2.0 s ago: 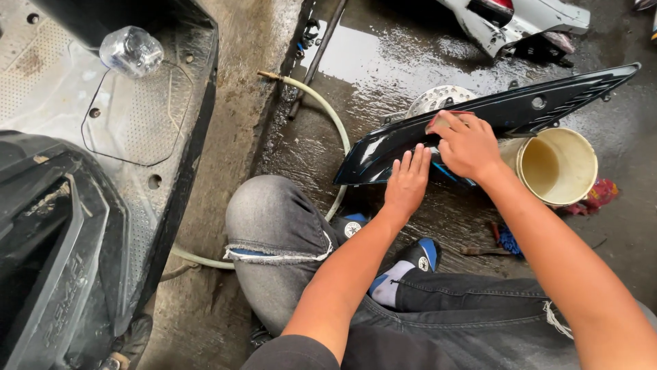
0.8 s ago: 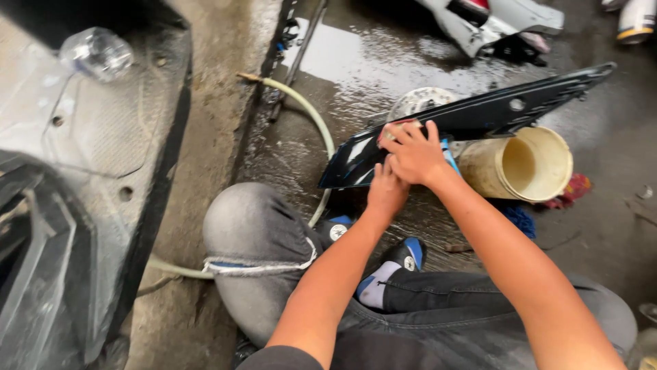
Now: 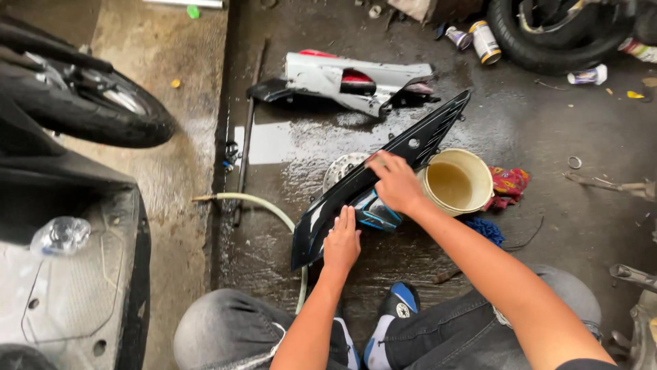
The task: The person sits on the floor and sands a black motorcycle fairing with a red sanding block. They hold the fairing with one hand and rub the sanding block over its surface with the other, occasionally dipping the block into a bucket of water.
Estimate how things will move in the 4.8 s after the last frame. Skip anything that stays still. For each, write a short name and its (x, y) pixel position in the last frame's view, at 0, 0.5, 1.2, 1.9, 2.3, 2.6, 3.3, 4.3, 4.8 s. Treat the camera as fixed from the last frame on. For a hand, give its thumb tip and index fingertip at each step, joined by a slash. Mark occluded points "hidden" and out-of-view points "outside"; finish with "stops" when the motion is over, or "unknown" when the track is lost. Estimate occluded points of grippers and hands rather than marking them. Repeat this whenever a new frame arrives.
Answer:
red sanding block: (378, 159) (375, 172) (412, 137) (428, 124) (406, 141) (437, 117) (435, 119) (390, 151) (381, 158)
right hand: (382, 182)/(371, 163) (379, 193)/(368, 173) (407, 162)/(403, 137) (422, 144)/(418, 123) (408, 166)/(397, 145) (432, 137)/(424, 119) (442, 119)/(437, 118) (394, 145)/(396, 146) (385, 154)/(388, 153)

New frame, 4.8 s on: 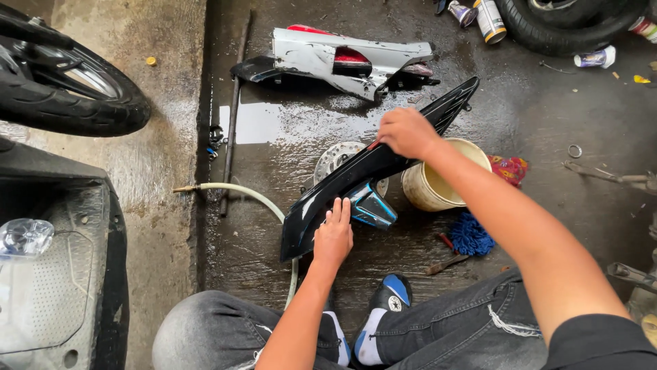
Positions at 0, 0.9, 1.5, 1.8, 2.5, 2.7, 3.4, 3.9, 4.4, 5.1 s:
red sanding block: (376, 144) (349, 161) (319, 179) (326, 171) (306, 181) (293, 190) (385, 130) (477, 129) (457, 191) (473, 187)
black motorcycle fairing: (370, 169) (367, 170) (372, 159) (374, 156) (364, 160) (366, 157) (368, 160) (363, 158) (382, 167) (376, 190)
left hand: (346, 228)/(345, 199) (345, 227)/(343, 198) (346, 223)/(344, 194) (346, 221)/(344, 192) (348, 212)/(344, 186) (351, 210)/(347, 191) (342, 219)/(341, 193) (343, 224)/(336, 194) (346, 206)/(350, 190) (400, 129)/(409, 136)
right hand: (379, 139)/(383, 138) (354, 159)/(358, 156) (324, 176)/(328, 175) (334, 168)/(337, 166) (314, 174)/(317, 175) (296, 186)/(297, 187) (392, 126)/(394, 123) (481, 120)/(467, 115) (455, 173)/(459, 173) (466, 172)/(457, 172)

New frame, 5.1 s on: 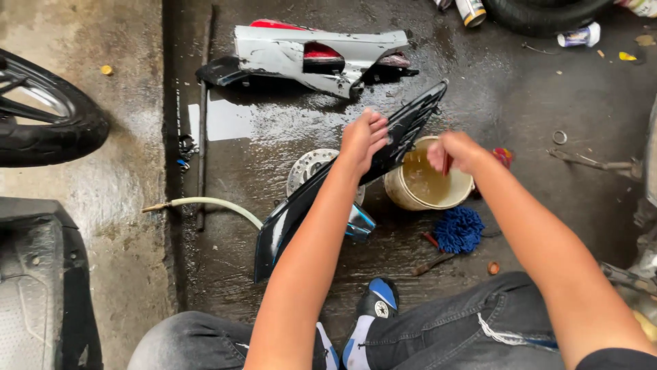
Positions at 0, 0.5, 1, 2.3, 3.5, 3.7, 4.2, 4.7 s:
red sanding block: (446, 162) (428, 151) (440, 147) (345, 137) (343, 162) (342, 167) (338, 169) (375, 146)
black motorcycle fairing: (347, 173) (347, 161) (346, 149) (325, 147) stops
left hand: (367, 107)/(378, 114) (343, 123)/(354, 128) (312, 116)/(326, 122) (320, 142)/(319, 116) (332, 159)/(332, 143) (323, 162)/(326, 155) (312, 162)/(309, 156) (301, 158)/(302, 155)
right hand: (439, 148)/(430, 148) (424, 138)/(408, 137) (428, 129)/(422, 133) (347, 145)/(342, 127) (346, 160)/(350, 136) (343, 160)/(358, 158) (340, 177)/(340, 158) (382, 147)/(383, 130)

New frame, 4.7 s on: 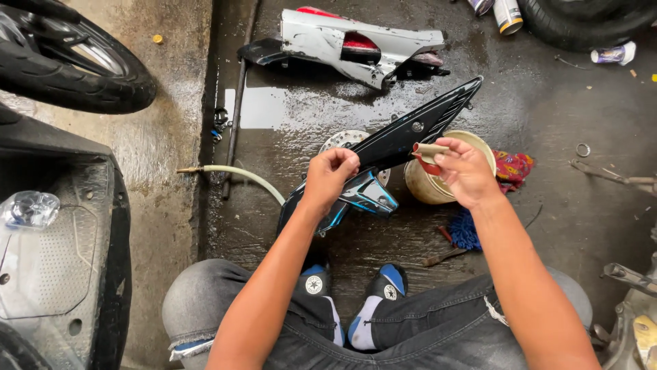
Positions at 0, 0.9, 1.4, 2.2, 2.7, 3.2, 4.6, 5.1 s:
red sanding block: (429, 156) (393, 177) (393, 179) (385, 176) (393, 167) (391, 168) (405, 133) (432, 120)
left hand: (356, 160)/(356, 157) (380, 176)/(382, 169) (375, 178)/(386, 172) (379, 179)/(378, 175) (382, 176)/(380, 179) (383, 176)/(380, 183) (365, 213)/(356, 167) (366, 216)/(356, 170)
right hand: (436, 158)/(439, 141) (404, 176)/(404, 170) (412, 172)/(404, 169) (388, 190)/(388, 164) (433, 151)/(385, 175) (392, 169)/(390, 158) (395, 163)/(387, 138) (407, 149)/(410, 119)

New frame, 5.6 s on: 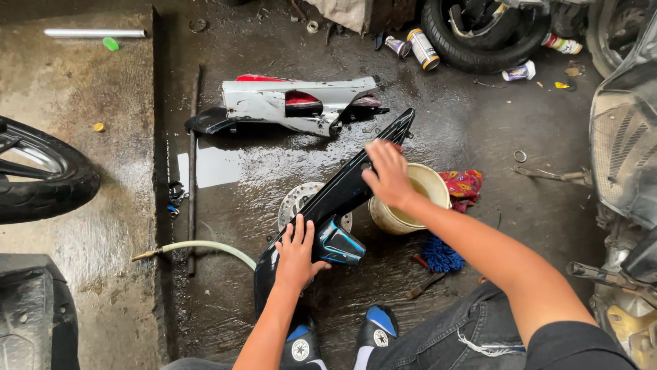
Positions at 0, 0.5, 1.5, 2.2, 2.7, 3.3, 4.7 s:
red sanding block: (385, 149) (373, 157) (340, 184) (351, 174) (330, 185) (331, 177) (366, 164)
left hand: (328, 268)/(310, 223) (325, 267)/(307, 222) (327, 260)/(295, 223) (327, 257)/(295, 224) (326, 256)/(293, 226) (323, 255)/(293, 228) (317, 259)/(284, 229)
right hand: (363, 169)/(364, 143) (357, 181)/(355, 158) (333, 209)/(320, 194) (338, 200)/(334, 181) (318, 212)/(311, 196) (317, 198)/(311, 187) (343, 182)/(343, 162)

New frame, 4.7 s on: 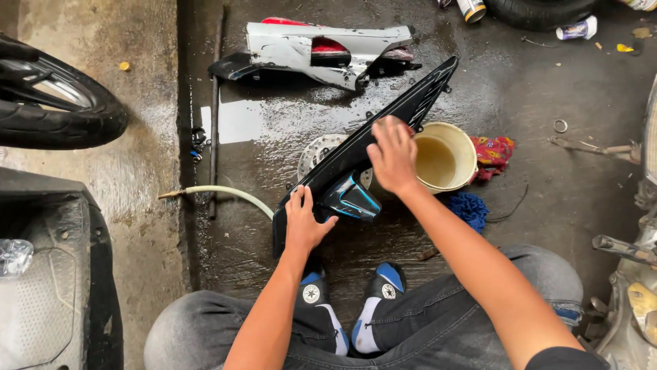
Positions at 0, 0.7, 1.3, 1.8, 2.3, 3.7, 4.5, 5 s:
red sanding block: (398, 128) (383, 136) (387, 138) (409, 104) (397, 114) (447, 77) (424, 106) (418, 118)
right hand: (371, 146)/(374, 124) (356, 161)/(357, 137) (361, 161)/(362, 136) (382, 117)/(385, 106) (372, 133)/(372, 115) (450, 90)/(441, 84) (422, 133)/(415, 103) (404, 143)/(404, 118)

